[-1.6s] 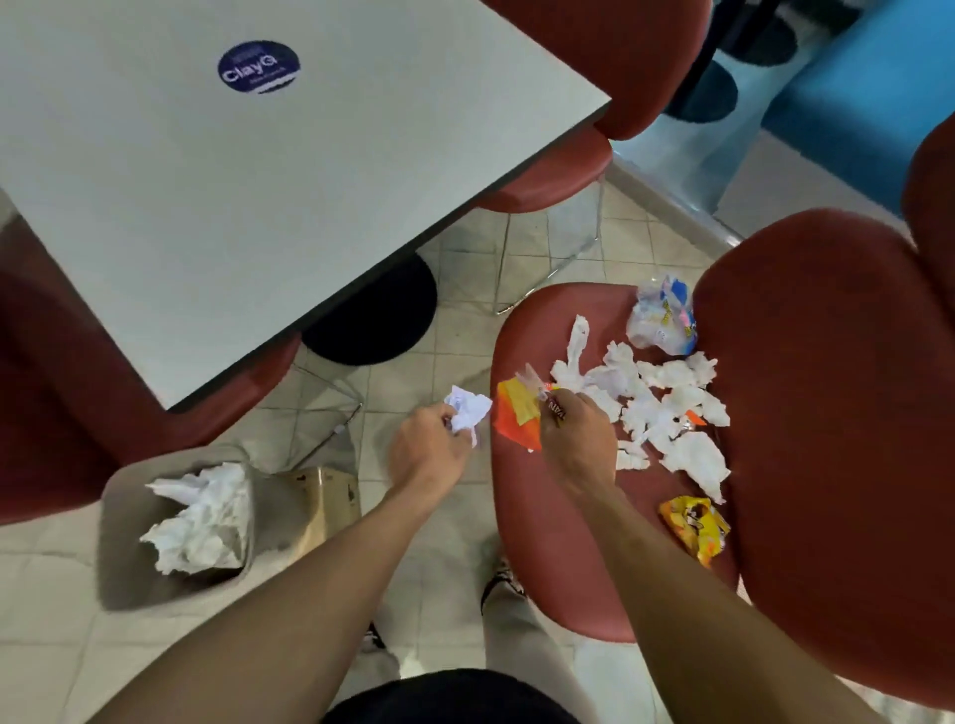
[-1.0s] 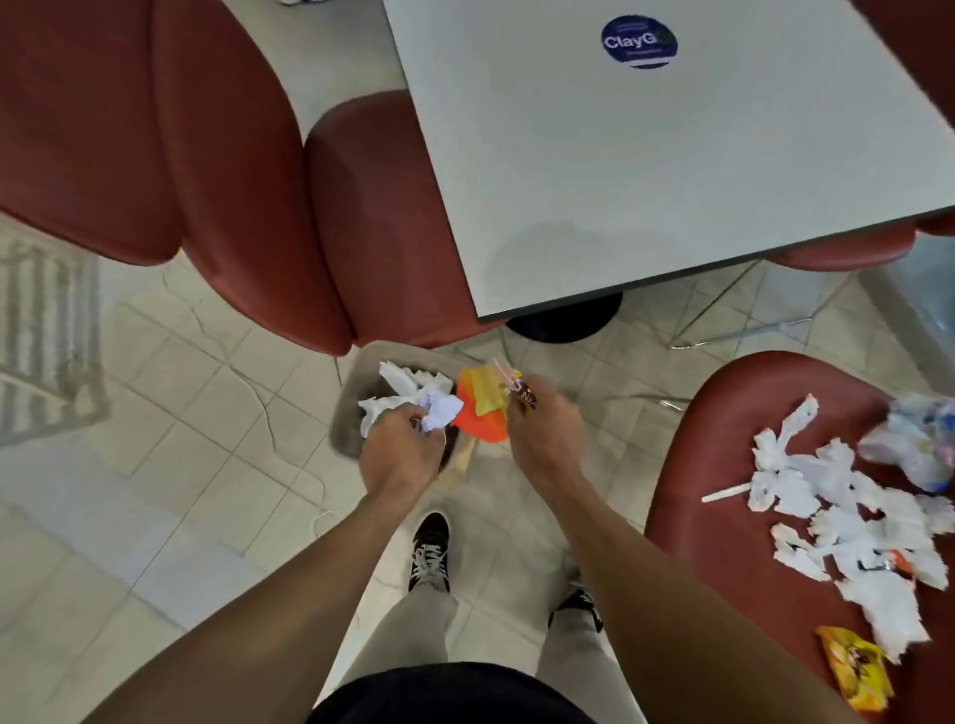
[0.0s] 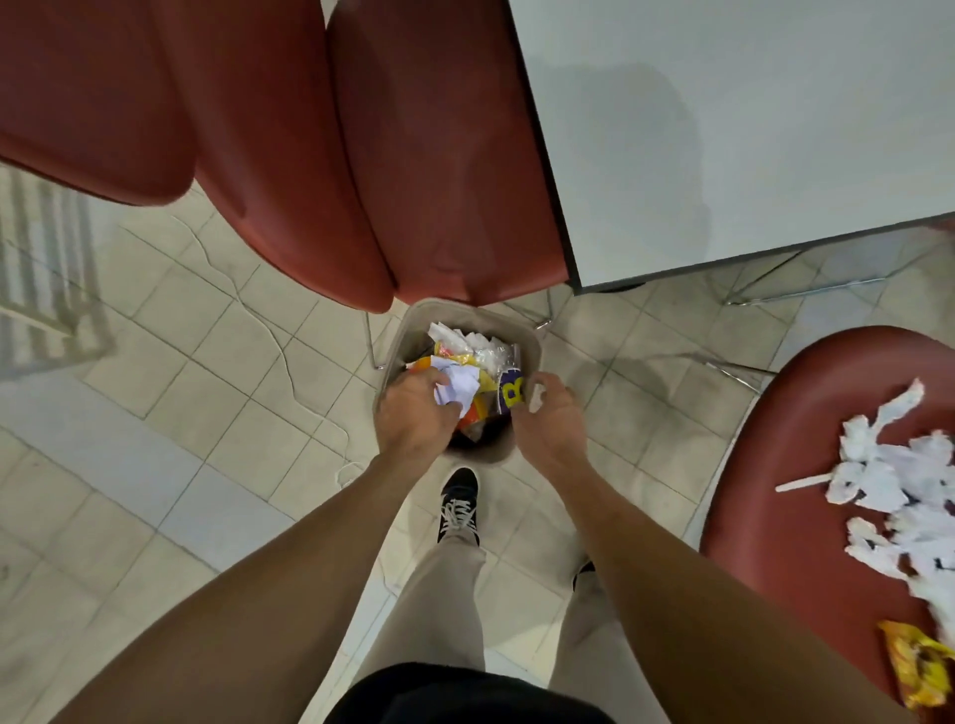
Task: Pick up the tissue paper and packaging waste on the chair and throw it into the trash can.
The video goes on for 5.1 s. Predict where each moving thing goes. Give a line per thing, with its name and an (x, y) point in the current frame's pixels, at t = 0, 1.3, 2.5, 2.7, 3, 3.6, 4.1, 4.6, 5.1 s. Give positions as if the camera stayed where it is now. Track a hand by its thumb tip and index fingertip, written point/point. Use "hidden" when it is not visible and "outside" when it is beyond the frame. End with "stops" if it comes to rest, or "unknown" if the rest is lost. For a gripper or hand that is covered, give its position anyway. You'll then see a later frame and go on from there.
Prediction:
crumpled white tissue wad: (882, 485) (882, 485) (932, 518) (927, 511) (810, 471) (481, 382) (419, 393) (406, 400) (406, 400)
small twisted white tissue: (874, 548) (874, 548) (939, 565) (944, 560) (880, 531) (590, 422) (460, 346) hidden hidden
left hand: (460, 401)/(448, 380) (892, 505)/(899, 489) outside outside (869, 508)/(840, 472) (512, 404)/(487, 395) (440, 415)/(419, 393) (532, 421)/(518, 393) (773, 497)/(769, 453)
right hand: (520, 401)/(530, 376) (913, 582)/(909, 538) outside outside (901, 550)/(901, 526) (596, 429)/(599, 398) (486, 360)/(491, 301) (627, 432)/(634, 388) (863, 577)/(852, 545)

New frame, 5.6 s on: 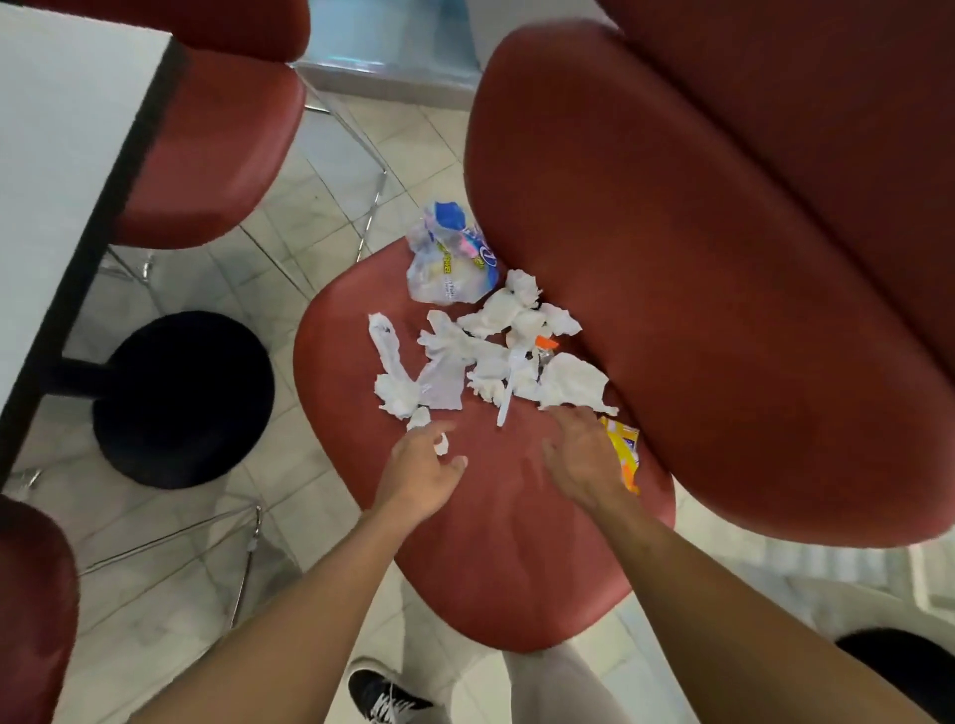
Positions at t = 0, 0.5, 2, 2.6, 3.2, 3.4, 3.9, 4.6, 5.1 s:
small white tissue piece: (486, 382) (496, 392) outside outside outside outside hidden hidden hidden
broad white tissue: (575, 382) (562, 382) (260, 654) outside outside outside stops
left hand: (466, 456)/(459, 424) (501, 405)/(502, 391) outside outside outside outside outside outside (328, 664)/(339, 664)
right hand: (548, 443)/(548, 408) (573, 398)/(568, 362) outside outside outside outside outside outside (441, 655)/(452, 606)

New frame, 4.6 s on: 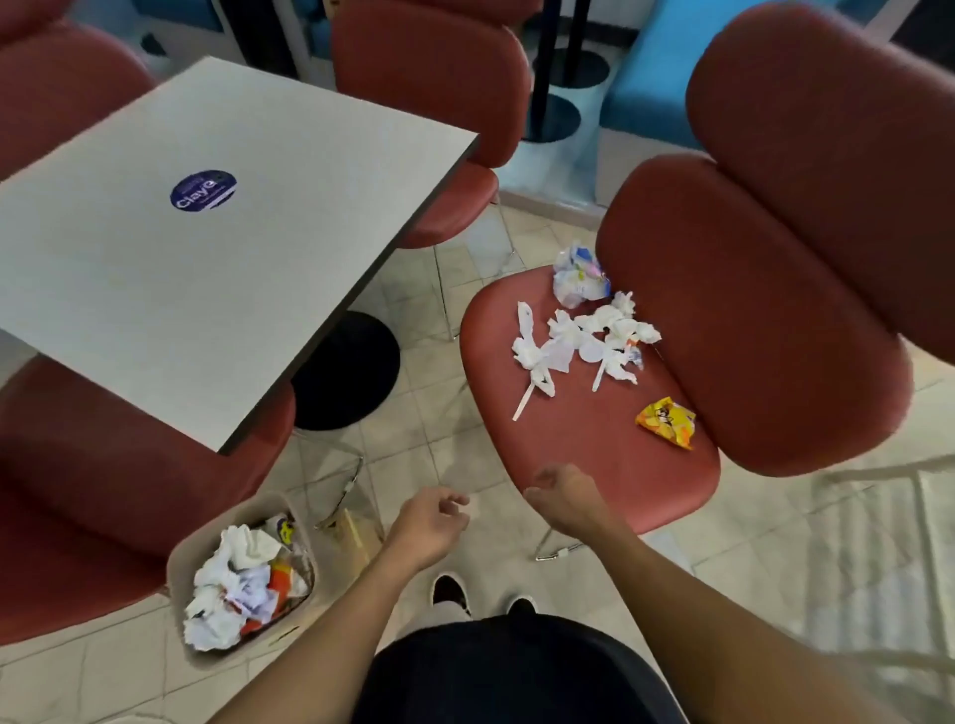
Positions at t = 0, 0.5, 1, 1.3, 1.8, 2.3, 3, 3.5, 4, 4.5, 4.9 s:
long twisted white tissue: (525, 337) (525, 337) (525, 337) (526, 340) (522, 375) (492, 404) (425, 450) (384, 500) (294, 575) (322, 573) (259, 589)
small white tissue scrap: (543, 379) (543, 379) (543, 379) (543, 379) (552, 385) (560, 392) (498, 423) (436, 482) (285, 556) (288, 567) hidden
left hand: (462, 512)/(468, 503) (511, 413)/(523, 405) (537, 345)/(543, 339) (530, 345)/(537, 332) (527, 360)/(530, 356) (505, 376)/(504, 372) (418, 450)/(416, 431) (357, 515)/(355, 515) (207, 592)/(207, 590) (219, 607)/(217, 587) (279, 586)/(280, 569)
right hand: (533, 492)/(536, 490) (579, 419)/(582, 411) (564, 366)/(559, 351) (554, 379)/(543, 361) (560, 394)/(550, 400) (564, 405)/(557, 408) (492, 433)/(492, 418) (435, 480)/(441, 482) (295, 565)/(290, 562) (278, 575)/(272, 563) (338, 556)/(343, 544)

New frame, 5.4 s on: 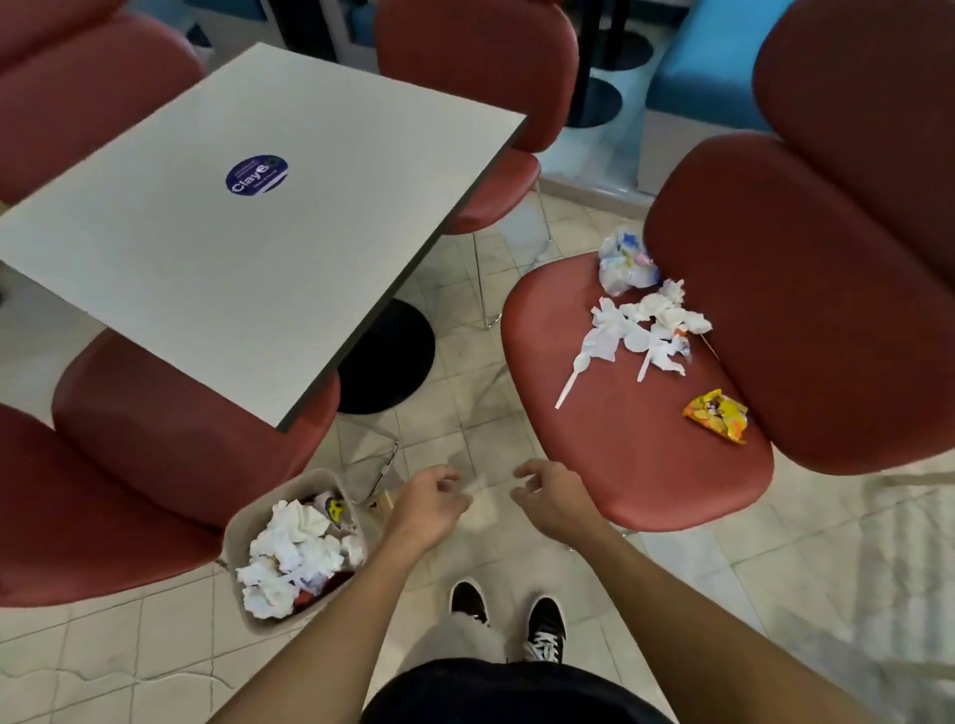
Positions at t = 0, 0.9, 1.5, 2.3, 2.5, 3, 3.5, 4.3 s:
crumpled white tissue piece: (671, 319) (671, 319) (675, 319) (675, 316) (672, 320) (619, 373) (529, 438) (364, 513)
pointed white tissue piece: (697, 322) (697, 322) (697, 322) (713, 317) (722, 315) (676, 361) (591, 426) (421, 466)
left hand: (470, 493)/(464, 476) (628, 329)/(625, 318) (689, 307)/(694, 298) (691, 302)/(689, 293) (693, 302)/(692, 295) (629, 354)/(631, 345) (525, 427)/(533, 414) (334, 516)/(345, 513)
right hand: (517, 488)/(516, 473) (680, 334)/(681, 324) (701, 329)/(697, 317) (713, 326)/(717, 321) (723, 316)/(729, 317) (686, 365)/(687, 362) (599, 434)/(602, 433) (435, 462)/(430, 460)

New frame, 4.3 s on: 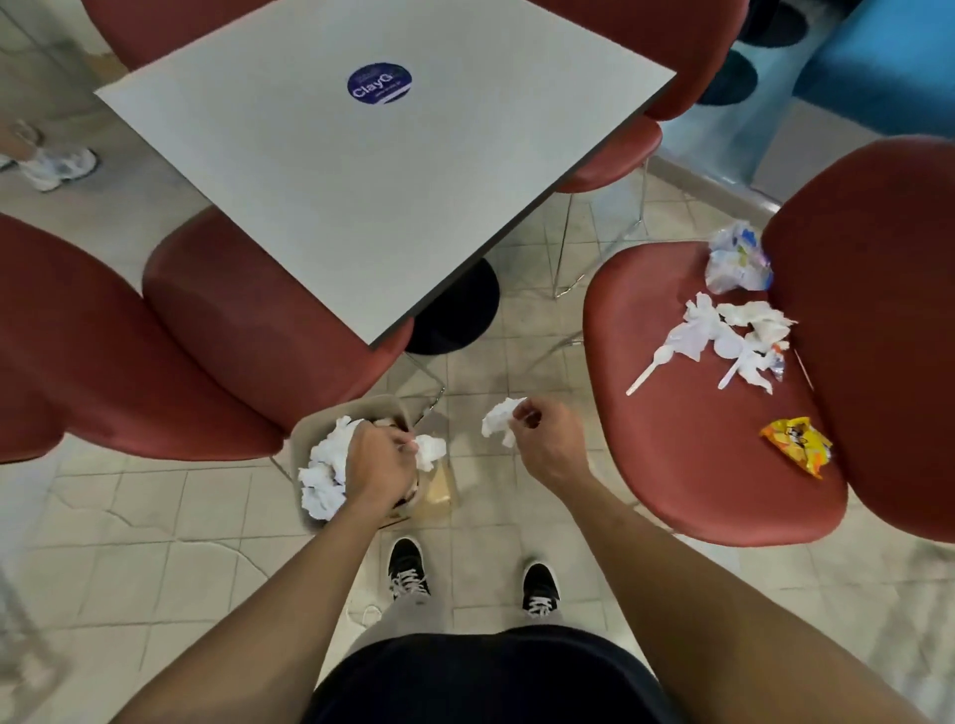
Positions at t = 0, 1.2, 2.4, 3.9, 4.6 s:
crumpled white tissue piece: (427, 451) (299, 460) hidden hidden hidden
pointed white tissue piece: (501, 419) (353, 413) hidden hidden hidden
left hand: (407, 447)/(417, 447) (316, 468)/(319, 462) (649, 373)/(641, 366) (758, 319)/(761, 318) (753, 319)/(756, 318)
right hand: (519, 419)/(513, 416) (363, 445)/(362, 434) (723, 377)/(714, 365) (766, 329)/(793, 322) (788, 335)/(815, 329)

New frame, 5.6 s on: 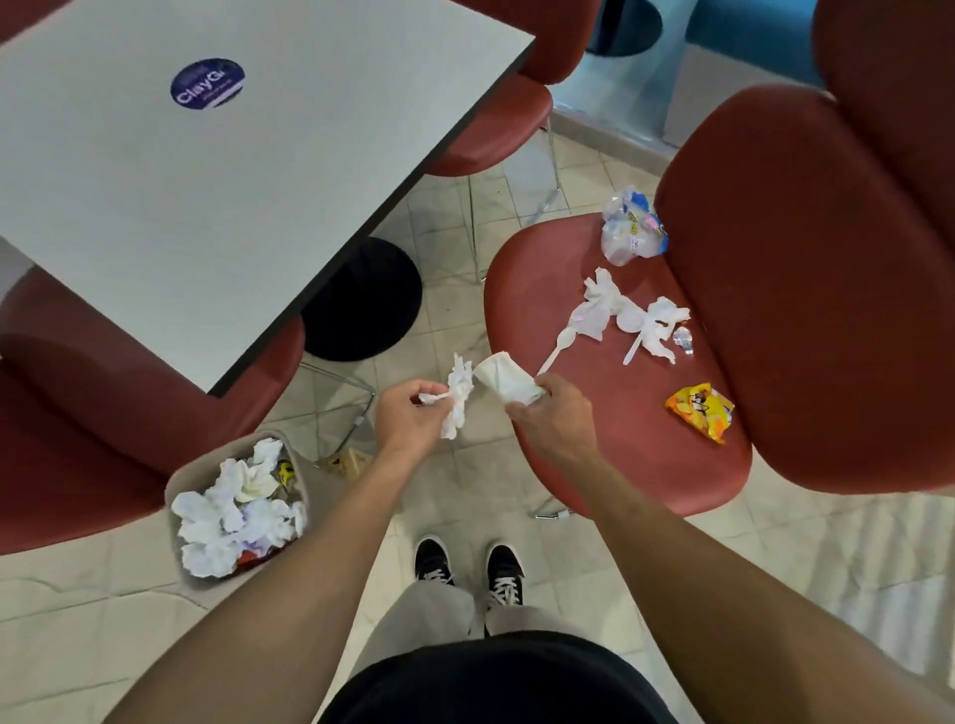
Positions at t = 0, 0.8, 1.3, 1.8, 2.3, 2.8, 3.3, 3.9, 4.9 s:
ragged white tissue: (455, 394) (185, 499) (190, 495) hidden hidden hidden hidden hidden hidden
folded white tissue: (507, 378) (294, 472) (266, 515) (266, 515) (266, 515) (266, 515) (266, 515) (266, 515) hidden
thin flat white tissue: (594, 307) (594, 307) (594, 307) (594, 307) (594, 307) (573, 297) (523, 318) (481, 368) (299, 474)
tiny white tissue wad: hidden hidden hidden (447, 487) (447, 487) (447, 487) (446, 480) (432, 423) (242, 529)
left hand: (450, 399)/(449, 393) (187, 506)/(184, 499) (190, 513)/(195, 503) (339, 461)/(343, 452) (461, 424)/(461, 413) (450, 463)/(449, 453) (448, 490)/(452, 478) (460, 431)/(443, 416) (245, 524)/(242, 522)
right hand: (508, 408)/(522, 394) (266, 501)/(298, 469) (264, 515)/(299, 476) (458, 430)/(479, 404) (569, 333)/(566, 314) (573, 310)/(569, 301) (529, 341)/(522, 336) (486, 386)/(477, 386) (297, 491)/(291, 494)

